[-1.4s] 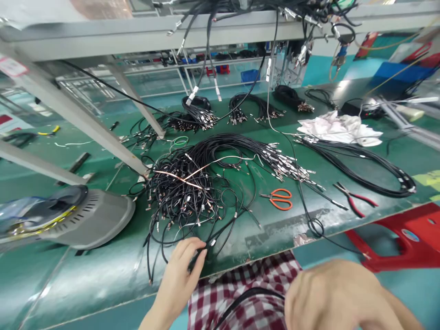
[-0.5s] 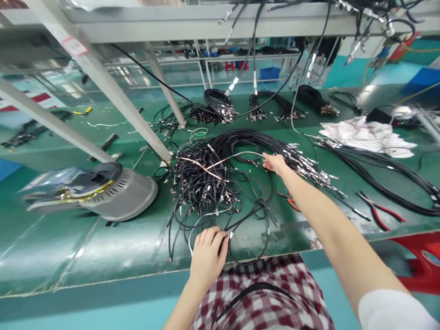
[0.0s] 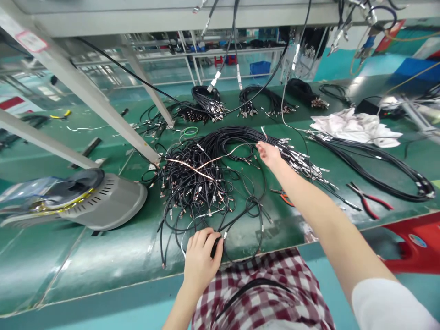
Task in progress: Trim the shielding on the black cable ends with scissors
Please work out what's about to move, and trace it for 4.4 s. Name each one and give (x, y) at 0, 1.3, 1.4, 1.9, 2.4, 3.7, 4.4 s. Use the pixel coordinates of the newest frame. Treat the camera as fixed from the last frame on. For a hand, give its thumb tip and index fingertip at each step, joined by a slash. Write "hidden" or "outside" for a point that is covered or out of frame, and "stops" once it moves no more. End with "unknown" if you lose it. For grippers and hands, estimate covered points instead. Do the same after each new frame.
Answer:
thin white and pink wire: (239, 147) (278, 149) (279, 146) (287, 152) (267, 170) (233, 168) (237, 179)
left hand: (219, 242)/(220, 236) (223, 237)/(223, 233) (223, 237)/(223, 232) (228, 229)/(227, 222) (268, 174)/(256, 156) (233, 161)/(228, 159) (238, 189)/(225, 164)
right hand: (260, 141)/(258, 144) (282, 139)/(282, 142) (283, 138)/(281, 141) (287, 144)/(280, 148) (267, 181)/(265, 193) (256, 188)/(248, 192) (257, 193)/(250, 195)

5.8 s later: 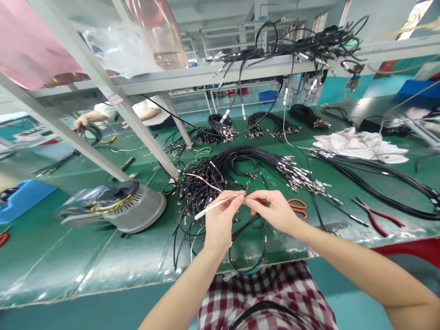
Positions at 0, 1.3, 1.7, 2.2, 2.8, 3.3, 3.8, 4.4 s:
thin white and pink wire: (232, 197) (250, 205) (249, 203) (248, 204) stops
left hand: (244, 198)/(243, 194) (247, 212)/(247, 213) (247, 211)/(245, 212) (248, 210)/(246, 213) (248, 213)/(246, 219) (249, 213)/(248, 215) (246, 212)/(244, 211) (248, 215)/(247, 213)
right hand: (246, 203)/(245, 209) (255, 193)/(253, 195) (248, 205)/(246, 201) (246, 205)/(249, 205) (254, 207)/(254, 205) (253, 211)/(250, 206) (246, 219)/(243, 197) (252, 203)/(251, 206)

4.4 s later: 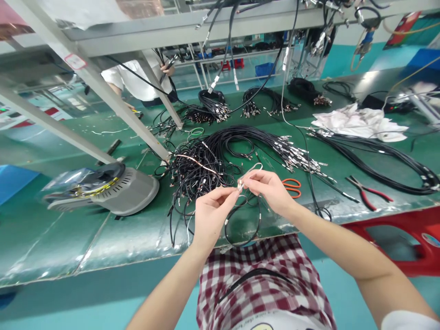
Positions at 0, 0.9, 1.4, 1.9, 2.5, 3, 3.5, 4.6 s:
right hand: (245, 182)/(243, 185) (245, 192)/(243, 189) (244, 188)/(244, 191) (243, 192)/(240, 189) (240, 201)/(239, 192) (241, 196)/(242, 195) (246, 194)/(244, 191) (258, 198)/(259, 190)

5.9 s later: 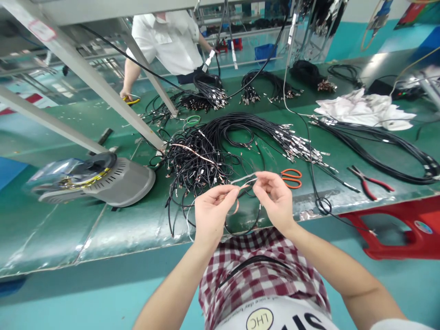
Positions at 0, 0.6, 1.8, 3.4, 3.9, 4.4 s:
thin white and pink wire: (244, 185) (244, 187) (246, 189) (230, 126) stops
left hand: (240, 190)/(238, 188) (244, 194)/(242, 192) (248, 195)/(243, 184) (229, 210)/(232, 207) (233, 218)/(233, 218) (231, 222)/(231, 223)
right hand: (256, 189)/(257, 178) (245, 194)/(245, 190) (259, 179)/(258, 180) (277, 111)/(285, 107) (238, 170)/(245, 171) (253, 174)/(257, 178)

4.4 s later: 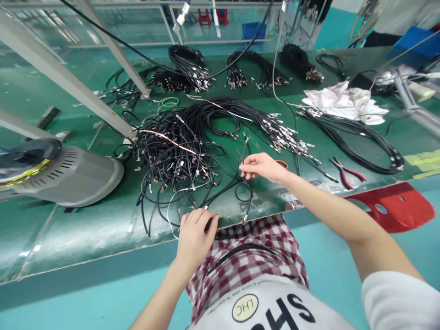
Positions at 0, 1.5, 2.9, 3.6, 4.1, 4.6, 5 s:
black cable with metal connectors: (249, 202) (231, 246) (224, 232) (218, 224) (215, 225) (230, 209) (231, 208)
orange-handled scissors: (280, 165) (280, 165) (272, 171) (260, 222) (256, 225) (253, 225) (251, 226)
left hand: (216, 219)/(215, 220) (224, 204)/(229, 207) (227, 215)/(230, 212) (228, 217)/(228, 214) (223, 217)/(224, 212) (227, 217)/(230, 212) (228, 218)/(231, 212)
right hand: (239, 168)/(244, 171) (230, 233)/(234, 227) (278, 174)/(275, 167) (254, 245)/(249, 226) (246, 248)/(247, 230) (241, 242)/(245, 231) (238, 239)/(253, 229)

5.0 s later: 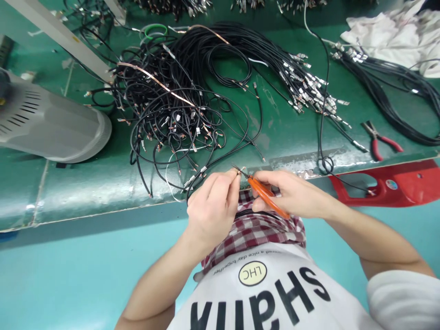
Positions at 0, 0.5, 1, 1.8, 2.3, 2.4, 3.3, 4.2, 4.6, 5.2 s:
black cable with metal connectors: (237, 173) (217, 190) (209, 237) (210, 236) (233, 193) (233, 194) (245, 191) (236, 184) (236, 185) (239, 189)
orange-handled scissors: (263, 192) (271, 193) (267, 191) (278, 171) (286, 162) (286, 161) (283, 163) (276, 185) stops
left hand: (237, 182)/(240, 175) (234, 181)/(234, 179) (233, 176)/(239, 185) (236, 180)/(240, 187) (246, 192)/(248, 191) (246, 193)/(248, 192) (246, 191)/(251, 193) (236, 188)/(240, 183) (235, 188)/(241, 185) (238, 192)/(243, 190)
right hand: (248, 206)/(266, 197) (258, 210)/(272, 198) (254, 213)/(263, 197) (261, 192)/(267, 183) (257, 191)/(266, 174) (258, 192)/(265, 174) (258, 189)/(261, 174) (272, 184)/(278, 179) (272, 183)/(281, 176) (283, 177)/(294, 182)

